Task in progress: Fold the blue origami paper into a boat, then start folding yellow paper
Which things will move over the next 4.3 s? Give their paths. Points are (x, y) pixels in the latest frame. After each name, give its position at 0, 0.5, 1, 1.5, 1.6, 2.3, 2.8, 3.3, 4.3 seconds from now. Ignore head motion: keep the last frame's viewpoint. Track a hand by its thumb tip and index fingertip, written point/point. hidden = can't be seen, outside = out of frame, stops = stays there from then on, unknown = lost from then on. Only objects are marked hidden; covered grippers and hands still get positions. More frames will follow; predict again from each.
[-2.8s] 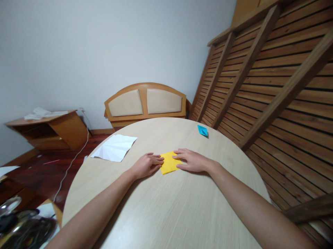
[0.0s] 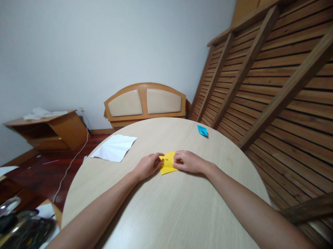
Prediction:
left hand: (162, 163)/(164, 157) (161, 162)/(164, 159) (165, 170)/(168, 170) (163, 165)/(165, 166) (163, 164)/(165, 164) (165, 174)/(169, 173) (165, 173)/(169, 176) (165, 175)/(170, 172) (166, 174)/(171, 176)
right hand: (173, 165)/(176, 167) (173, 165)/(172, 164) (173, 164)/(169, 164) (173, 169)/(168, 166) (174, 169)/(168, 167) (175, 169)/(168, 167) (181, 163)/(172, 157) (182, 162)/(173, 156) (179, 164)/(175, 166)

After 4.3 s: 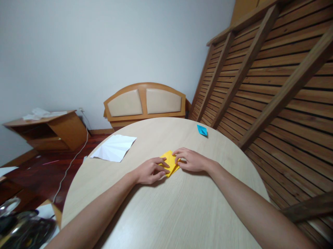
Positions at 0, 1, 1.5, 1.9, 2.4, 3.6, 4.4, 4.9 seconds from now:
left hand: (166, 174)/(171, 176) (166, 179)/(170, 179) (166, 179)/(175, 171) (167, 180)/(173, 177) (165, 174)/(173, 173) (167, 174)/(176, 171) stops
right hand: (179, 163)/(175, 165) (175, 161)/(171, 157) (174, 162)/(170, 154) (173, 163)/(170, 154) (173, 168)/(170, 154) (171, 178)/(165, 156) (175, 165)/(172, 149) (175, 156)/(174, 147)

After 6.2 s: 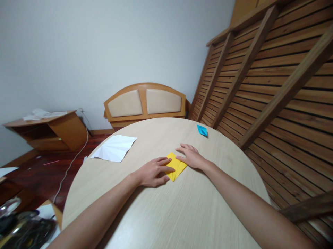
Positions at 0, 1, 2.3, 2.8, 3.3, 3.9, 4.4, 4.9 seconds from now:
left hand: (168, 179)/(175, 172) (164, 163)/(167, 159) (162, 162)/(163, 161) (158, 167)/(164, 164) (160, 165)/(163, 165) (159, 163)/(160, 161) (158, 160)/(158, 159) (160, 159)/(159, 159)
right hand: (176, 157)/(176, 150) (172, 161)/(169, 160) (174, 164)/(170, 160) (177, 164)/(175, 164) (179, 162)/(177, 162) (177, 161)/(175, 160) (174, 156)/(174, 155) (172, 156)/(173, 156)

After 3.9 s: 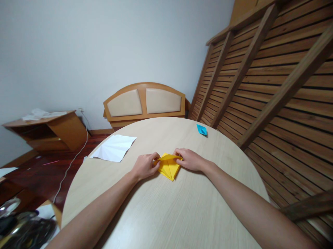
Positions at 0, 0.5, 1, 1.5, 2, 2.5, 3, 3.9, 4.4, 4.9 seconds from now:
left hand: (159, 163)/(159, 161) (157, 159)/(157, 158) (159, 159)/(159, 158) (157, 160)/(159, 158) (160, 156)/(161, 157) (160, 158)/(161, 159) (159, 158)/(161, 157) (160, 157)/(160, 150) (160, 158)/(160, 148) (161, 155)/(162, 152)
right hand: (177, 160)/(175, 159) (174, 155)/(173, 154) (172, 156)/(172, 156) (171, 156)/(171, 156) (171, 156)/(171, 155) (173, 158)/(171, 153) (174, 156)/(174, 155) (170, 152)/(170, 154) (169, 156)/(167, 155) (168, 158)/(168, 155)

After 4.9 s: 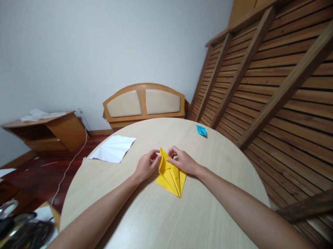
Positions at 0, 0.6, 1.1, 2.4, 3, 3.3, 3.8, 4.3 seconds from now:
left hand: (160, 156)/(162, 153) (159, 155)/(158, 158) (158, 155)/(157, 152) (162, 157)/(163, 158) (160, 162)/(165, 162) (159, 161)/(163, 161) (160, 159)/(164, 161) (165, 162)/(164, 165)
right hand: (167, 159)/(168, 156) (166, 160)/(164, 161) (165, 171)/(160, 162) (171, 146)/(174, 149) (171, 148)/(173, 149) (170, 150)/(171, 151) (170, 149)/(171, 150) (168, 150)/(168, 148)

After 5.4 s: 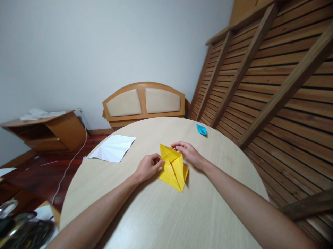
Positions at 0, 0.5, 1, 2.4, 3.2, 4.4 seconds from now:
yellow origami paper: (173, 168) (173, 169) (172, 173) (164, 171) (167, 169) (165, 167)
left hand: (163, 161)/(163, 163) (162, 161)/(162, 163) (163, 159)/(162, 163) (158, 159)/(157, 151) (163, 163)/(168, 160) (163, 166)/(169, 157)
right hand: (174, 148)/(171, 146) (172, 157)/(170, 152) (168, 159)/(168, 155) (164, 177)/(163, 168) (168, 172)/(165, 166) (172, 174)/(162, 172)

